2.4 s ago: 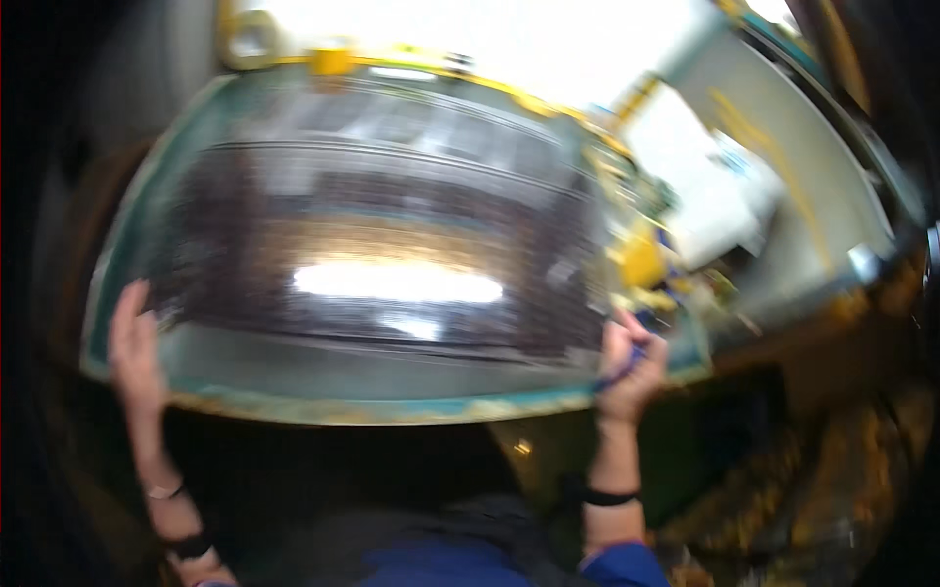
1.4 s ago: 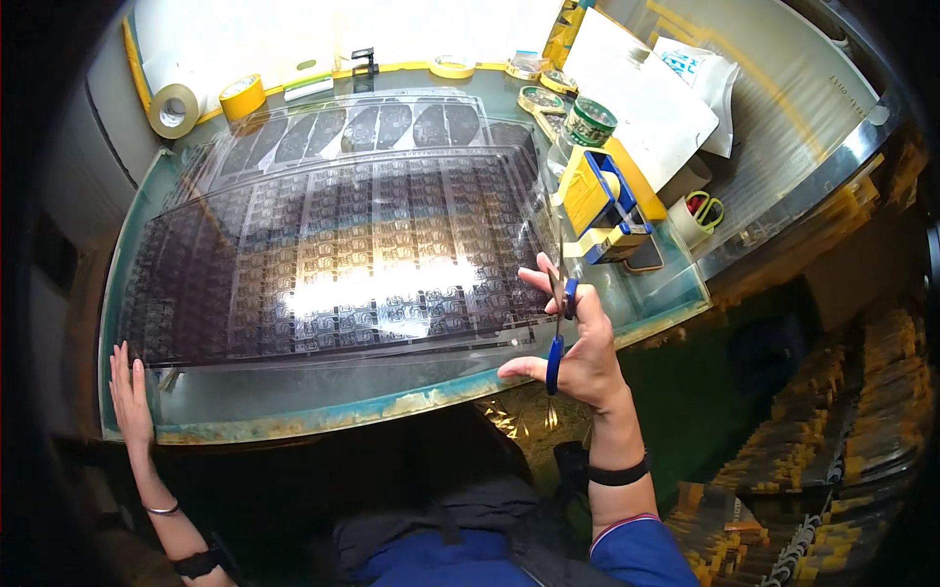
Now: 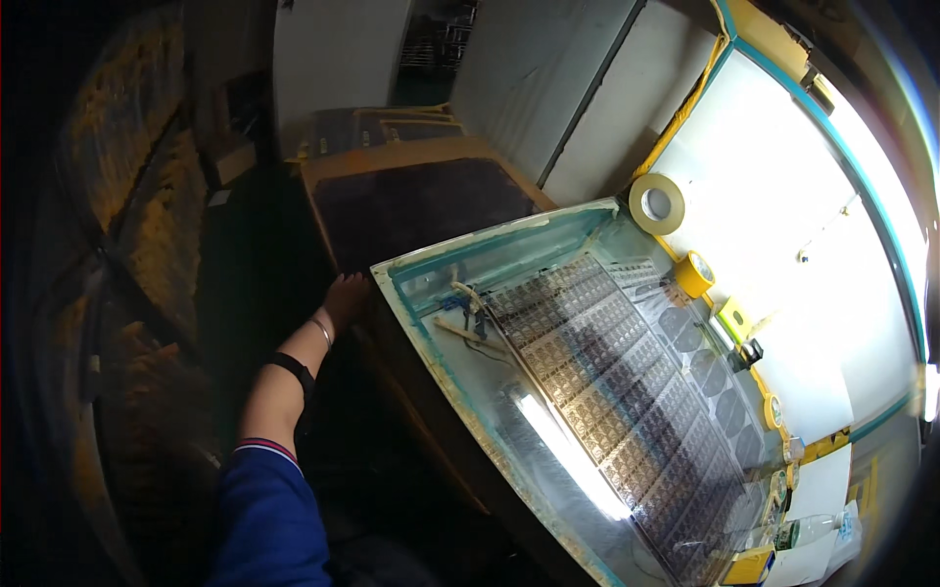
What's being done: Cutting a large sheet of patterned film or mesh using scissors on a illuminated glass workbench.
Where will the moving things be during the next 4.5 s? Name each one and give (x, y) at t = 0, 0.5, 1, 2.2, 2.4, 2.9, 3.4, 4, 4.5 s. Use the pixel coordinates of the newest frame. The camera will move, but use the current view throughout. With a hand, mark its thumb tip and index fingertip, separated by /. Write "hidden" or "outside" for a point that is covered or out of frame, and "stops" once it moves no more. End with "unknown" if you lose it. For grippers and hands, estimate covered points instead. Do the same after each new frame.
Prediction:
clear film sheet with black dots: (419, 210) (423, 207) (437, 217) (617, 421) (631, 451) (652, 536) (624, 524) (637, 534) (634, 537)
left hand: (363, 298)/(368, 283) (346, 297)/(348, 296) (445, 150)/(450, 149) (493, 487)/(516, 479) (515, 515)/(533, 508) outside outside outside outside

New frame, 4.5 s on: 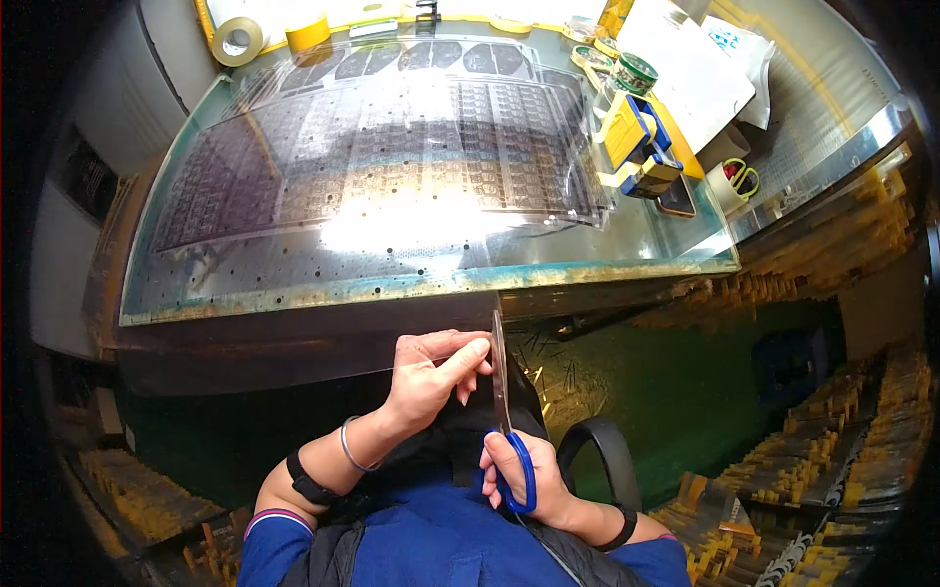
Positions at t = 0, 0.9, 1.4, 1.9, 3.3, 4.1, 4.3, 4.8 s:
blue-handled scissors: (504, 411) (502, 403) (501, 402) (506, 394) (533, 390) (508, 406) (507, 405) (504, 415)
clear film sheet with black dots: (338, 235) (327, 250) (322, 267) (326, 278) (312, 241) stops
left hand: (481, 346)/(492, 339) (470, 377)/(482, 374) (472, 405)/(483, 399) (480, 424)/(491, 416) (454, 378)/(467, 379) (432, 343)/(444, 356) (440, 342)/(447, 357) (454, 349)/(455, 362)
right hand: (488, 438)/(483, 464) (483, 432)/(491, 458) (483, 429)/(489, 454) (488, 423)/(488, 443) (508, 421)/(516, 441) (509, 445)/(516, 458) (508, 445)/(514, 460) (486, 447)/(514, 469)

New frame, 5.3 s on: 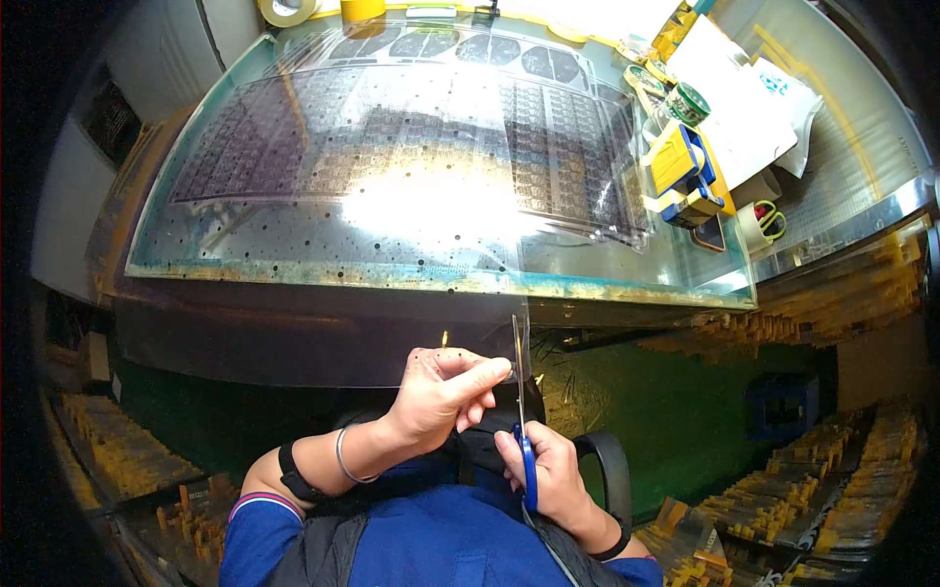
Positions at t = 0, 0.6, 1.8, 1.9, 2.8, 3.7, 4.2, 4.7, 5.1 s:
blue-handled scissors: (521, 408) (525, 401) (534, 389) (535, 389) (536, 363) (541, 149) (498, 294) (556, 299) (556, 336)
clear film sheet with black dots: (358, 229) (360, 241) (366, 268) (367, 268) (370, 275) (229, 201) (257, 175) (369, 162) (351, 185)
left hand: (498, 364)/(500, 378) (504, 382)/(506, 398) (519, 425)/(511, 447) (519, 425)/(512, 448) (525, 444)/(524, 461) (336, 378)/(359, 401) outside (480, 250)/(472, 264) (455, 353)/(465, 359)
right hand: (501, 439)/(513, 453) (500, 436)/(522, 455) (509, 423)/(519, 435) (511, 420)/(521, 437) (510, 390)/(522, 414) (522, 203)/(543, 181) (429, 360)/(439, 357) (502, 327)/(499, 333) (529, 356)/(514, 363)

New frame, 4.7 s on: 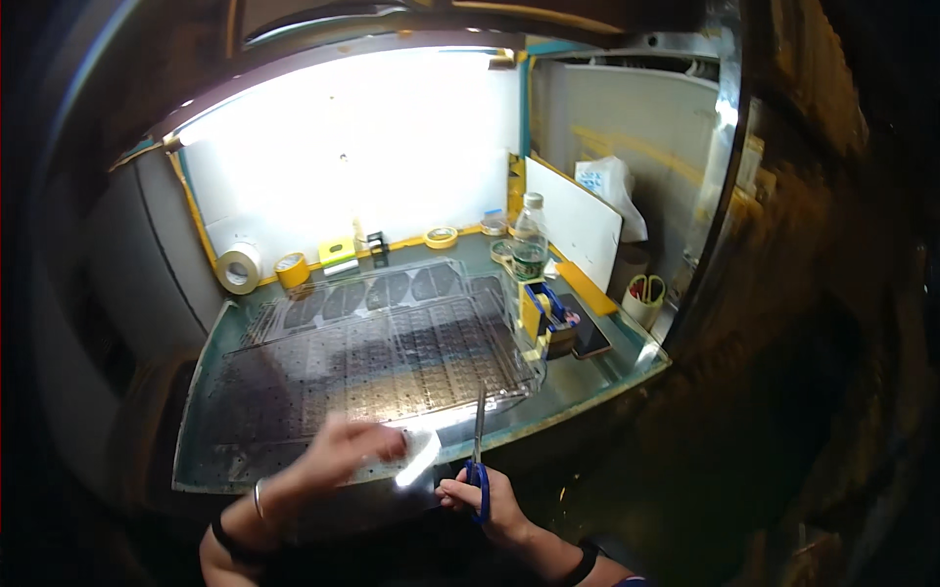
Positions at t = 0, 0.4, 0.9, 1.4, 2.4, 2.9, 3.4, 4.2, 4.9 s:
blue-handled scissors: (477, 452) (491, 475) (489, 526) (484, 528) (489, 529) (485, 525) (486, 519) (487, 508) (509, 539)
clear film sheet with black dots: (323, 411) (323, 422) (319, 438) (322, 439) (331, 455) (337, 463) (344, 469) (351, 479) (327, 439)
left hand: (395, 441)/(401, 450) (426, 509)/(439, 513) (441, 487)/(449, 487) (448, 489)/(456, 487) (462, 519)/(469, 516) (471, 535)/(477, 530) (476, 547)/(484, 539) (485, 559)/(491, 555) (439, 504)/(449, 504)
right hand: (447, 482)/(449, 487) (473, 494)/(473, 504) (511, 535)/(484, 572) (489, 544)/(485, 571) (481, 551)/(490, 566) (477, 544)/(485, 562) (477, 539)/(483, 557) (479, 529)/(486, 549) (507, 562)/(522, 569)

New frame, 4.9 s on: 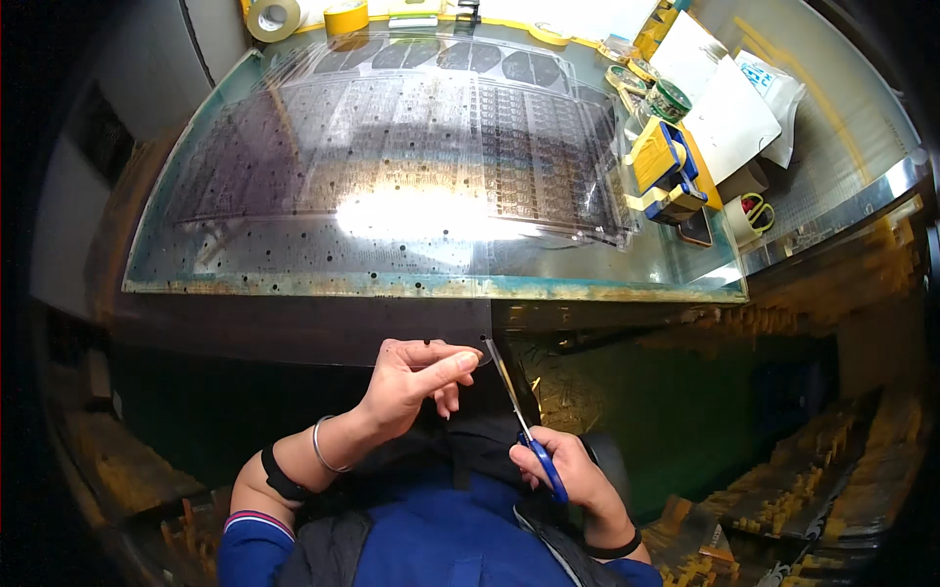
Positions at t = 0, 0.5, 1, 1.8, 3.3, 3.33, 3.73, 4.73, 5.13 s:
blue-handled scissors: (521, 421) (524, 413) (520, 415) (517, 412) (525, 404) (525, 402) (526, 393) (528, 371) (531, 373)
clear film sheet with black dots: (335, 223) (337, 220) (339, 223) (347, 241) (354, 267) (354, 268) (358, 280) (361, 293) (355, 290)
left hand: (466, 359)/(476, 360) (457, 343)/(465, 358) (471, 352)/(474, 365) (492, 371)/(492, 383) (506, 414)/(509, 429) (506, 416)/(509, 432) (510, 432)/(507, 451) (518, 451)/(519, 465) (514, 445)/(515, 461)
right hand: (510, 452)/(521, 463) (517, 448)/(523, 458) (509, 452)/(516, 470) (494, 444)/(520, 462) (504, 432)/(513, 452) (504, 431)/(514, 450) (502, 423)/(516, 440) (502, 395)/(517, 421) (504, 410)/(512, 434)

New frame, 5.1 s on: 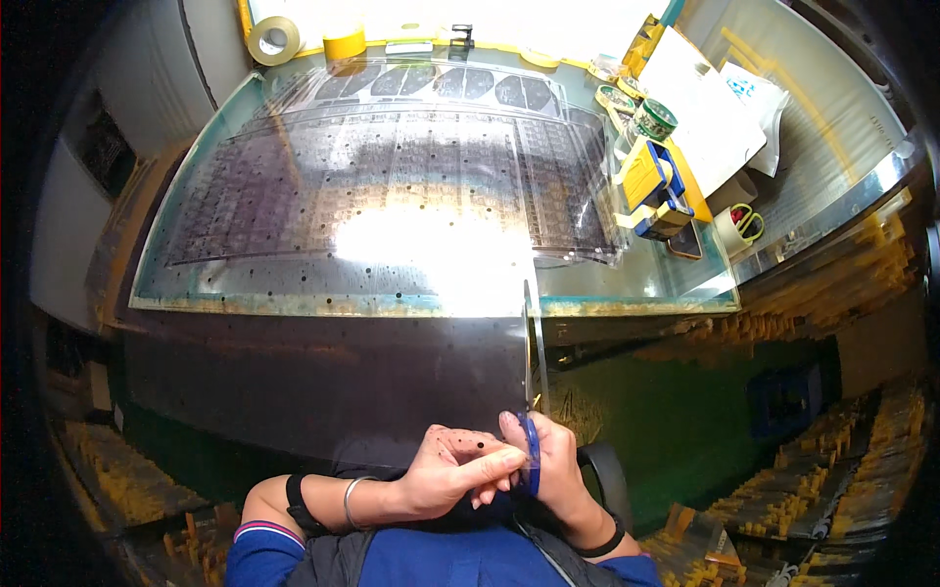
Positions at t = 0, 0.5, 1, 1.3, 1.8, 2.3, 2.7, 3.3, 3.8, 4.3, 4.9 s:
blue-handled scissors: (529, 387) (586, 332) (636, 257) (641, 226) (618, 224) (615, 227) (619, 226) (637, 222) (551, 419) (541, 416) (524, 419)
clear film sheet with black dots: (363, 311) (338, 301) (313, 294) (314, 259) (265, 286) (338, 205) (399, 215) (385, 200) (377, 237) stops
left hand: (513, 454)/(515, 470) (478, 472)/(487, 477) (450, 449)/(461, 456) (272, 375)/(290, 360) (117, 292)/(120, 279) (218, 62)/(216, 65) (360, 74)/(358, 57) (473, 440)/(466, 430) (509, 356)/(519, 359) (509, 355)/(514, 350) (515, 363)/(521, 355)
right hand: (504, 423)/(512, 446) (539, 342)/(567, 330) (596, 269)/(615, 272) (605, 229)/(614, 238) (580, 233)/(593, 243) (583, 233)/(594, 245) (583, 237)/(593, 248) (601, 228)/(601, 240) (565, 449)/(512, 464) (563, 430)/(508, 471) (512, 448)/(498, 472)

